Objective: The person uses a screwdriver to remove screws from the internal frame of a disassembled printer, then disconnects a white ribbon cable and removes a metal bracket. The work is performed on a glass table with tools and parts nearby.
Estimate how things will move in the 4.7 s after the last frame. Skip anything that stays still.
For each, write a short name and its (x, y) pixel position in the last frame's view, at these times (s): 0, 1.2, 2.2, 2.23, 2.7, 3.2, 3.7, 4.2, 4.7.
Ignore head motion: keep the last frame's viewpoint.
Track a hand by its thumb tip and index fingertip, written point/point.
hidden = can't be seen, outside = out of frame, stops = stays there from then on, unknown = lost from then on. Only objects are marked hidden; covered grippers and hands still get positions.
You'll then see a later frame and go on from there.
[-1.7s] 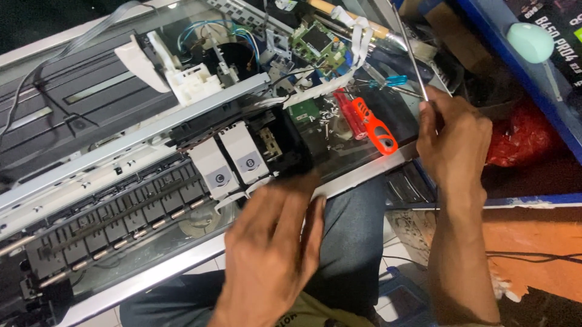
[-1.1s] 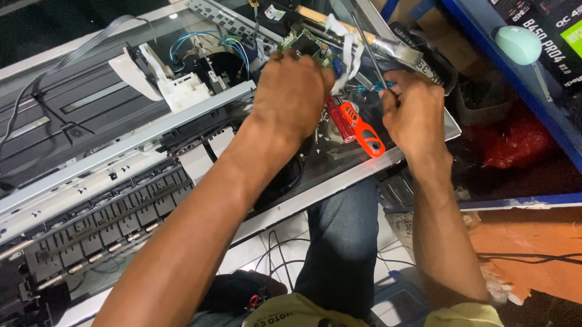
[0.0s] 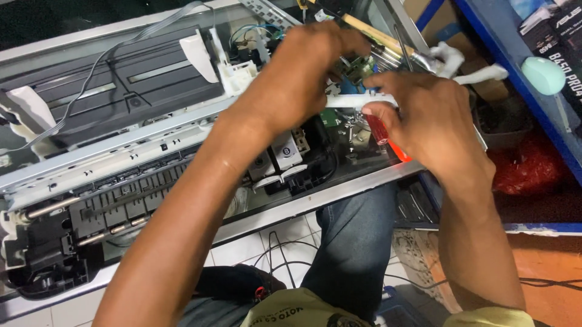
white ribbon cable with plastic guide: (364, 101) (347, 111) (342, 122) (341, 119) (342, 113) (315, 130) (249, 193) (222, 231) (222, 226)
ink cartridge carriage: (273, 153) (273, 153) (273, 153) (273, 153) (253, 141) (178, 167) (109, 191) (99, 201) (107, 211)
thin black drive belt: hidden hidden (296, 75) (323, 57) (291, 208) (235, 226) (157, 246) (135, 264) (32, 272)
left hand: (307, 82)/(365, 54) (290, 86)/(312, 57) (303, 78)/(345, 28) (286, 101)/(333, 50) (266, 197)/(288, 169) (213, 231)/(222, 187) (152, 256)/(156, 214) (123, 268)/(148, 217) (128, 306)/(158, 271)
right hand: (362, 102)/(370, 85) (359, 119)/(364, 109) (344, 133)/(347, 109) (345, 132)/(346, 107) (351, 124)/(345, 96) (325, 138)/(313, 113) (269, 214)/(249, 170) (229, 260)/(216, 215) (225, 279)/(219, 220)

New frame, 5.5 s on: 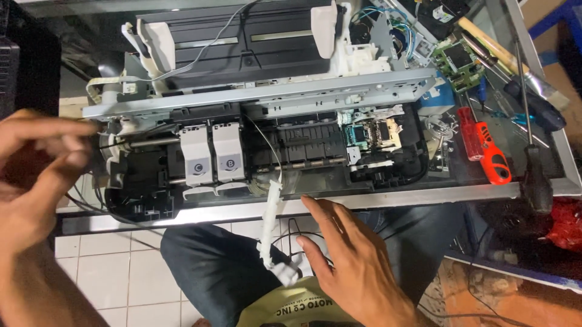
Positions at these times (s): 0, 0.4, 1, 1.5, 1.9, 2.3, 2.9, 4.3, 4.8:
orange-handled screwdriver: (482, 130) (482, 130) (482, 130) (490, 126) (484, 130) (523, 159) (531, 299) (514, 195) (507, 102)
thin black drive belt: (114, 144) (160, 137) hidden hidden hidden hidden (141, 144) stops
left hand: (84, 150)/(90, 130) (141, 162)/(151, 158) (436, 214)/(432, 201) (481, 204)/(493, 177) (476, 194)/(489, 169) (473, 198)/(480, 171) (500, 234)/(518, 208) (416, 175)/(423, 158) (420, 176)/(429, 161)
right hand: (300, 243)/(305, 198) (298, 238)/(299, 199) (528, 158)/(529, 155) (502, 152)/(512, 133) (486, 156)/(493, 150) (514, 182)/(533, 184) outside/(532, 308) (506, 212)/(506, 198) (498, 119)/(514, 115)

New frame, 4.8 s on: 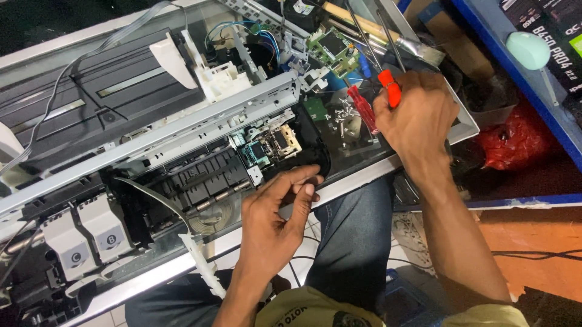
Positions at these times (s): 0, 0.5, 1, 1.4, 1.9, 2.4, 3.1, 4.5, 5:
long black-handled screwdriver: (402, 65) (402, 65) (402, 65) (414, 92) (406, 79) (387, 88) (297, 227) (304, 227) (303, 224)
orange-handled screwdriver: (386, 78) (397, 102) (386, 91) (377, 92) stops
left hand: (312, 187)/(318, 168) (379, 64)/(391, 56) (367, 53)/(377, 40) (373, 50)/(375, 39) outside outside/(391, 20) (245, 116)/(260, 88) (202, 147)/(212, 91) (213, 171)/(219, 100)
right hand: (385, 95)/(396, 87) (387, 102)/(402, 97) (386, 100)/(399, 93) (417, 99)/(427, 99) (408, 87)/(418, 100) (382, 60)/(370, 71) (320, 286)/(284, 259) (324, 263)/(298, 235) (310, 260)/(312, 228)

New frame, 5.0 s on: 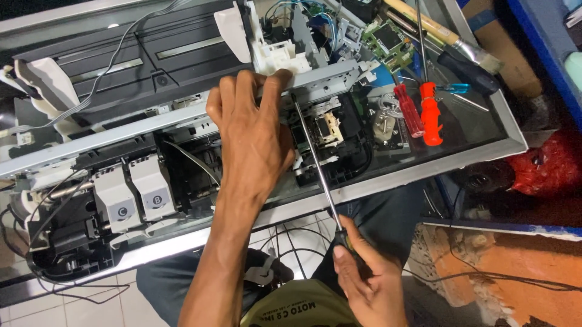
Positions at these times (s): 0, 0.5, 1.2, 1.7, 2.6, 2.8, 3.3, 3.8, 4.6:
left hand: (257, 147)/(279, 76) (327, 166)/(321, 170) (321, 155)/(322, 181) (325, 168)/(331, 189) (332, 176)/(322, 208) (323, 172)/(336, 194) (328, 176)/(320, 213) (334, 180)/(326, 212) (324, 181)/(338, 192)
right hand: (338, 250)/(340, 219) (365, 266)/(358, 226) (366, 269)/(329, 240) (367, 257)/(325, 235) (336, 275)/(321, 234) (355, 245)/(318, 245) (361, 244)/(314, 243) (343, 271)/(324, 230) (362, 259)/(319, 259)

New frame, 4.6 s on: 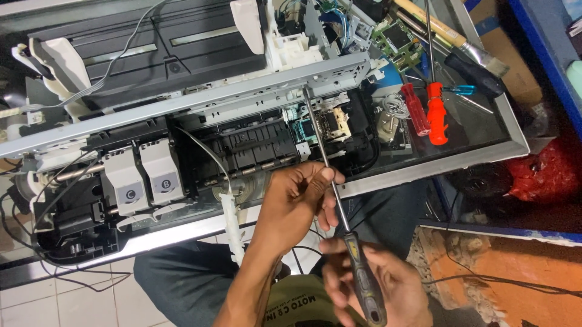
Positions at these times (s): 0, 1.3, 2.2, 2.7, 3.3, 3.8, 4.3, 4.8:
long black-handled screwdriver: (341, 212) (342, 233) (496, 121) (462, 109) (461, 112) (453, 116) stops
thin black drive belt: (65, 183) (65, 183) (65, 183) (65, 183) (65, 183) (65, 183) (60, 197) (33, 227)
left hand: (332, 171)/(345, 184) (309, 109)/(325, 107) (380, 85)/(401, 77) (381, 97)/(398, 94) (323, 221)/(327, 209) (34, 266)/(9, 254) (55, 245)/(27, 238) outside
right hand: (364, 251)/(321, 251) (349, 283)/(330, 277) (491, 129)/(499, 118) (454, 120)/(466, 101) (451, 122)/(470, 106) (401, 136)/(420, 111) (232, 199)/(235, 156) (224, 198)/(233, 174)

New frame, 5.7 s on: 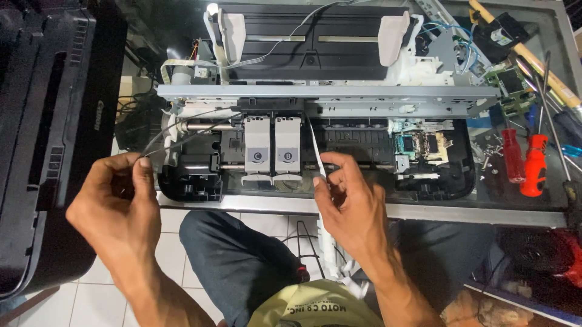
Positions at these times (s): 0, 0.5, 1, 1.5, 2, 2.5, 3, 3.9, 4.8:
white ribbon cable with plastic guide: (323, 186) (332, 198) (322, 201) stops
thin black drive belt: (168, 145) (242, 173) stops
long grey metal rail bracket: (327, 94) (327, 94) (327, 94) (323, 91) (317, 94) (317, 94) (314, 98) (317, 97) (308, 94)
left hand: (141, 160)/(138, 157) (227, 235)/(239, 215) (196, 118)/(189, 112) (192, 128)/(199, 113) (196, 106)/(203, 112) (196, 110)/(204, 113) (186, 112)/(199, 124) (202, 117)/(178, 135) (177, 118)/(186, 117)
right hand: (318, 183)/(325, 161) (337, 195)/(342, 163) (302, 177)/(313, 148) (320, 178)/(326, 153) (456, 128)/(456, 115) (479, 112)/(463, 120) (495, 123)/(501, 126) (495, 131)/(470, 121) (507, 131)/(476, 119)

